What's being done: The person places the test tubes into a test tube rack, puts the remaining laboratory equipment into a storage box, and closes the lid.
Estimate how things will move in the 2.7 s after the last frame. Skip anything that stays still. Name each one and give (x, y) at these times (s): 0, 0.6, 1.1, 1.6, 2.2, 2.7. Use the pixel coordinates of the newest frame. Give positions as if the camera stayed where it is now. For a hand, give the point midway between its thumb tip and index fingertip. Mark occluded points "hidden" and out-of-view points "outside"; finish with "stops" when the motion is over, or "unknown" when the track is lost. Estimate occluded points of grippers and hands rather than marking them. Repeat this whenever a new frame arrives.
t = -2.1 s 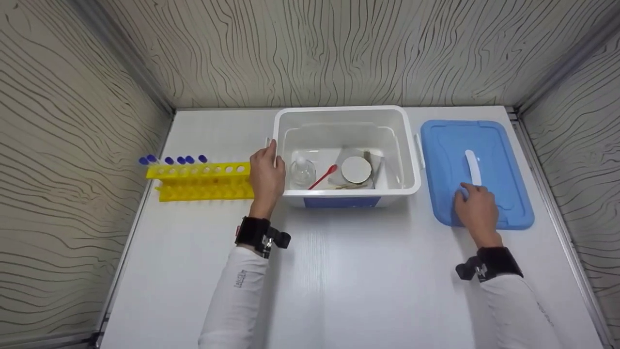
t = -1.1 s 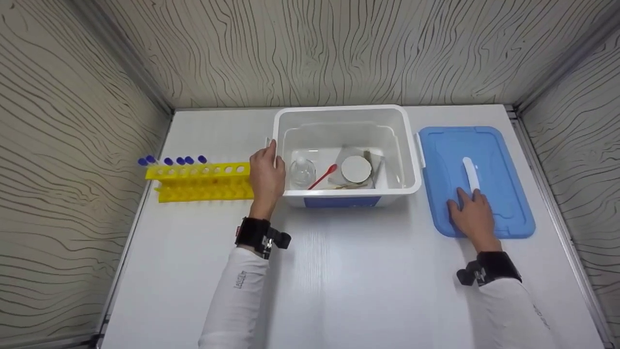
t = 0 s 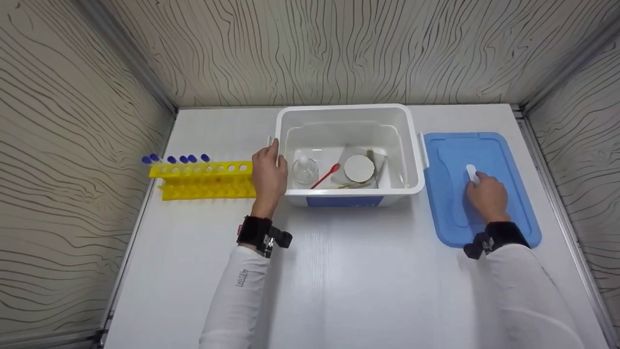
blue plastic lid with white handle: (480, 187) (479, 192) (478, 199) (488, 195) (500, 161) (484, 136)
right hand: (481, 185) (481, 199) (479, 206) (495, 197) (510, 166) (497, 142)

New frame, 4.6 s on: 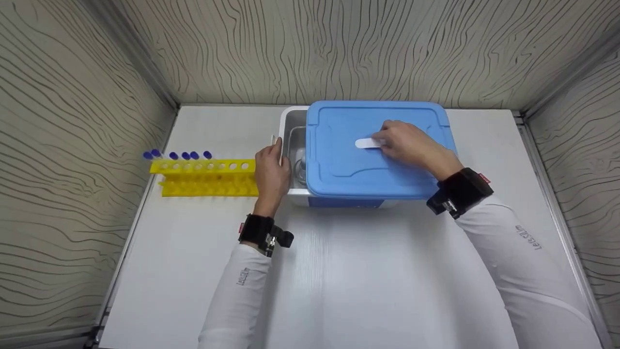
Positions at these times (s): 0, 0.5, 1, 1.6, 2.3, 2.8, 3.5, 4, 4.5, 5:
blue plastic lid with white handle: (381, 148) (377, 149) (377, 149) (377, 149) (377, 149) (377, 149) (373, 149) (371, 149) (365, 147) (360, 146)
left hand: (290, 155) (291, 155) (291, 155) (291, 155) (290, 155) (291, 155) (291, 155) (291, 153) (287, 152) (273, 152)
right hand: (384, 152) (378, 152) (384, 151) (431, 141) (467, 139) (459, 148) (450, 153) (448, 152) (443, 150) (441, 149)

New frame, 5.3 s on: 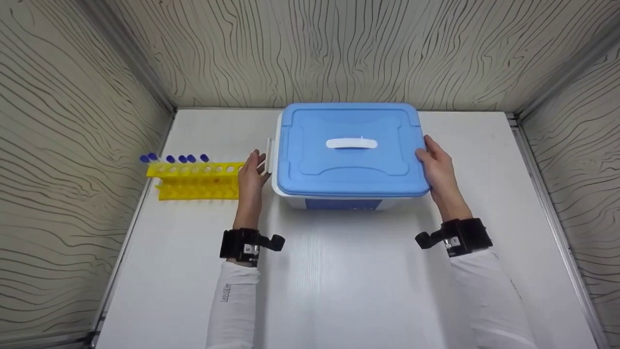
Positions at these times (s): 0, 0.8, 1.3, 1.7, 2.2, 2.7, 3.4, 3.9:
left hand: (264, 160) (271, 168) (273, 166) (270, 166) (269, 162) (271, 159) (282, 161) (288, 160)
right hand: (432, 151) (425, 153) (438, 159) (430, 162) (437, 159) (438, 154) (425, 157) (421, 158)

